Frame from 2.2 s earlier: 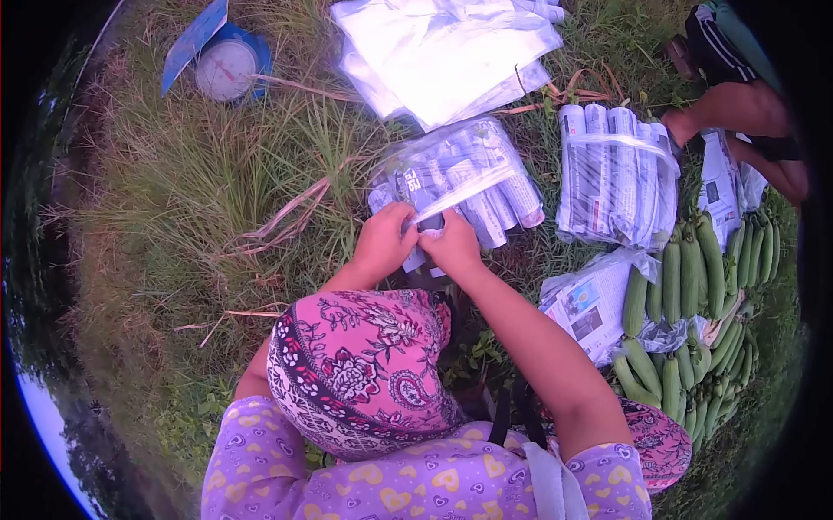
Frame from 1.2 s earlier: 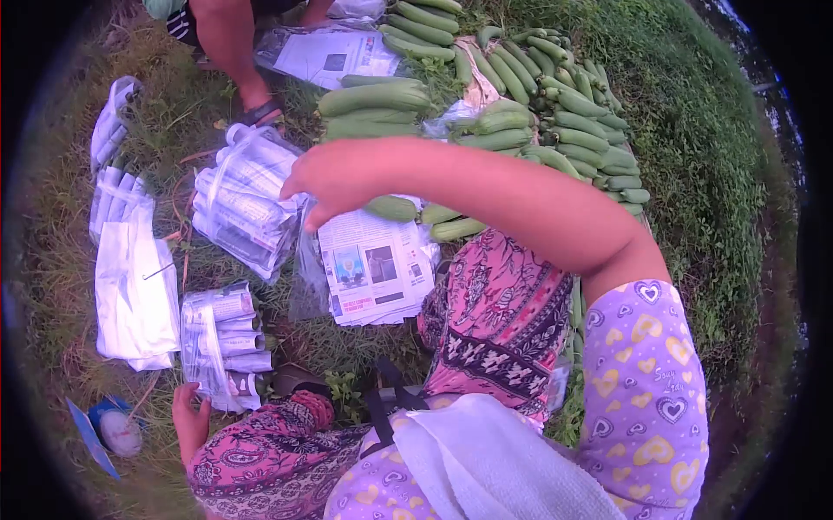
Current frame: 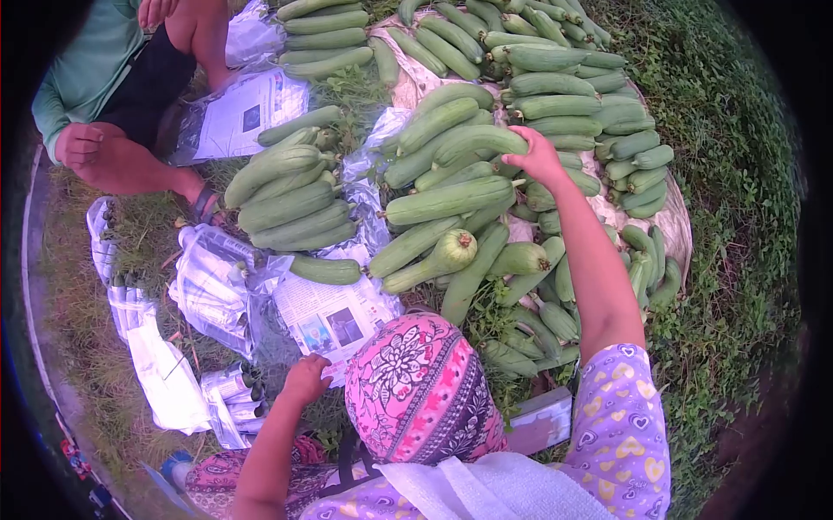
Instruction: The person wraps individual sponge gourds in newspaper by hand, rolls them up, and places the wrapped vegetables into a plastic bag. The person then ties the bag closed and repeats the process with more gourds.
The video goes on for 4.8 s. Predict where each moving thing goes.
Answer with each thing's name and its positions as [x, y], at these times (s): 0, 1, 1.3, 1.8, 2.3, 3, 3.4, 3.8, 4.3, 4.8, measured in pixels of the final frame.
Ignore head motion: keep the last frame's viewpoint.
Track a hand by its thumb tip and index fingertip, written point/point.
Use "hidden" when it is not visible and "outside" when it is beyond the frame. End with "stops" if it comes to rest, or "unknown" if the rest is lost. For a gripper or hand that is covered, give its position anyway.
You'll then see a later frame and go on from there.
green sponge gourd: [564, 126] [550, 105] [543, 104] [304, 319] [323, 327] [323, 327] [323, 327] [321, 325] [322, 331] [316, 331]
newspaper sheet with maroon patch: [335, 312] [335, 312] [335, 312] [335, 312] [335, 312] [331, 312] [321, 312] stops
left hand: [330, 379]/[327, 365] [332, 374]/[331, 352] [332, 374]/[331, 348] [343, 382]/[333, 351] [334, 379]/[331, 362] [327, 375]/[326, 369] [314, 366]/[313, 364] [306, 357]/[305, 355] [305, 348]/[303, 345] [294, 326]/[291, 319]
right hand: [504, 154]/[511, 125] [577, 111]/[567, 86] [569, 117]/[571, 95] [325, 330]/[315, 306] [347, 368]/[327, 359] [361, 356]/[363, 349] [340, 350]/[350, 339] [331, 323]/[326, 311] [321, 324]/[317, 319] [325, 333]/[315, 327]

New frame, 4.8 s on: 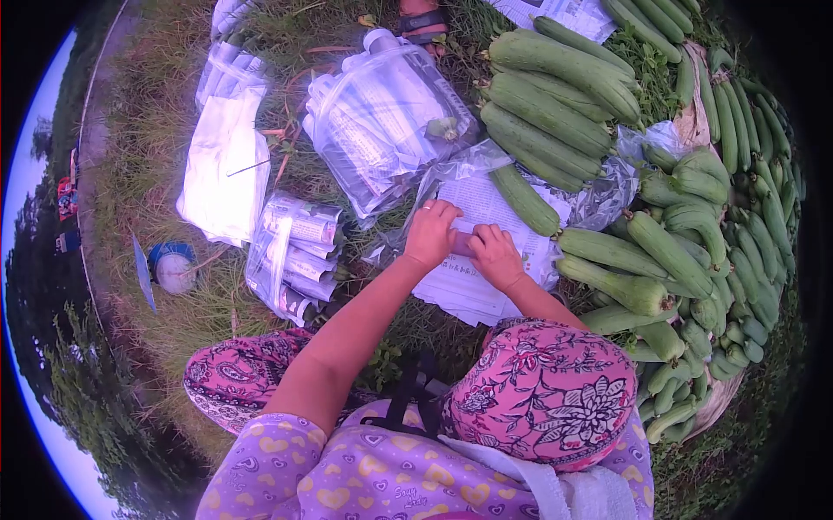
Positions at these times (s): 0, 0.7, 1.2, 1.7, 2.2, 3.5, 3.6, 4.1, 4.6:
green sponge gourd: [461, 242] [460, 247] [402, 137] [282, 242] [300, 276] hidden hidden [297, 272] [297, 272]
green sponge gourd: [739, 267] [739, 267] [739, 267] [739, 267] [739, 267] [739, 267] [739, 267] [739, 267] [745, 246]
newspaper sheet with maroon patch: [474, 224] [464, 241] [412, 128] [290, 239] [303, 276] hidden hidden [301, 273] [301, 273]
left hand: [454, 228]/[457, 219] [458, 220]/[456, 215] [351, 112]/[369, 108] [262, 269]/[251, 261] [276, 276]/[272, 271] [398, 286]/[409, 262] [416, 290]/[426, 268] [427, 288]/[431, 270] [441, 289]/[453, 274]
right hand: [476, 256]/[473, 244] [469, 244]/[472, 223] [414, 155]/[416, 129] [291, 273]/[289, 236] [310, 297]/[304, 269] [738, 332]/[744, 326] [725, 332]/[734, 325] [744, 304]/[754, 291] [740, 266]/[742, 253]

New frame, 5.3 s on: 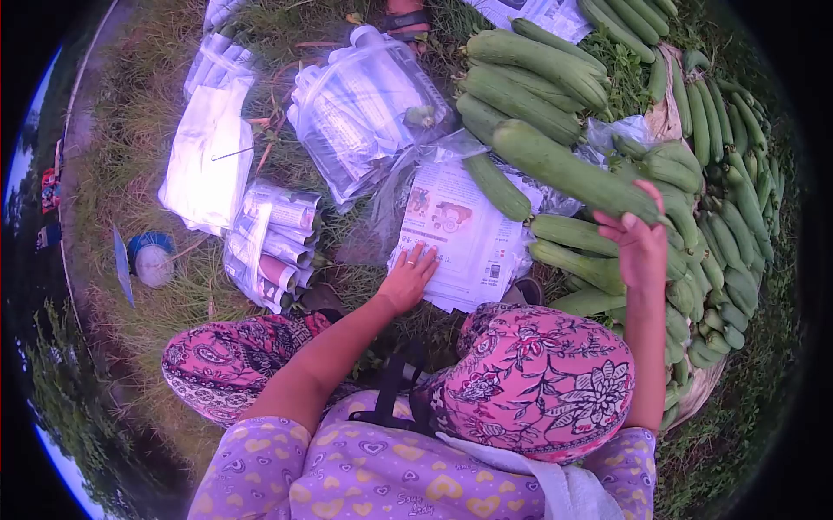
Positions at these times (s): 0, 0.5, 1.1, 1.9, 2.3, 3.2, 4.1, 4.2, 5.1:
green sponge gourd: [575, 173] [449, 224] [451, 217] [451, 217] [442, 216] [443, 236] [441, 192] [439, 180] [166, 155]
newspaper sheet with portrait photos: [462, 231] [462, 231] [462, 231] [453, 234] [451, 231] [449, 226] [442, 194] [440, 183] [177, 147]
left hand: [422, 294]/[435, 260] [419, 292]/[430, 260] [421, 278]/[425, 267] [423, 269]/[422, 267] [413, 272]/[414, 269] [423, 247]/[424, 238] [450, 206]/[454, 200] [450, 191]/[451, 185] [107, 205]/[110, 186]
right hand: [626, 215]/[634, 180] [501, 244]/[503, 220] [464, 295]/[463, 279] [455, 285]/[471, 274] [457, 245]/[459, 215] [452, 267]/[452, 262] [449, 222]/[462, 197] [448, 214]/[463, 187] [139, 238]/[126, 137]

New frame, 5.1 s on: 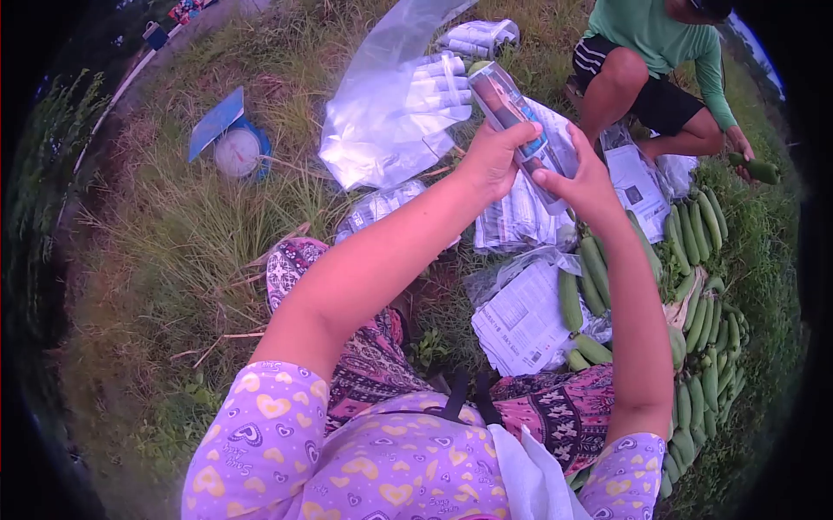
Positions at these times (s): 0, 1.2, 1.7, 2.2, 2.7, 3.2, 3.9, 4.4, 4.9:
green sponge gourd: [518, 134] [451, 180] [449, 166] [456, 225] [429, 237] [419, 226] stops
newspaper sheet with portrait photos: [521, 138] [451, 187] [449, 170] [457, 226] [430, 238] [419, 227] stops
clear plastic bag of wrapped gourds: [384, 214] [384, 214] [384, 214] [390, 233] [398, 229] [393, 224] stops
empty clear plastic bag: [377, 146] [377, 146] [377, 146] [377, 146] [377, 146] [377, 146] [377, 146] [377, 146] [359, 122]
left hand: [536, 126]/[526, 115] [465, 106]/[456, 97] [449, 118]/[436, 112] [423, 208]/[412, 203] [408, 220]/[407, 210] [411, 217]/[409, 210] [406, 223]/[407, 214] [252, 164]/[256, 159] [331, 152]/[329, 158]
right hand: [540, 166]/[565, 123] [424, 207]/[450, 173] [441, 206]/[468, 172] [451, 249]/[463, 231] [431, 257]/[441, 233] [411, 225]/[419, 209] [431, 241]/[438, 221] [532, 235]/[531, 221] [334, 284]/[335, 259]

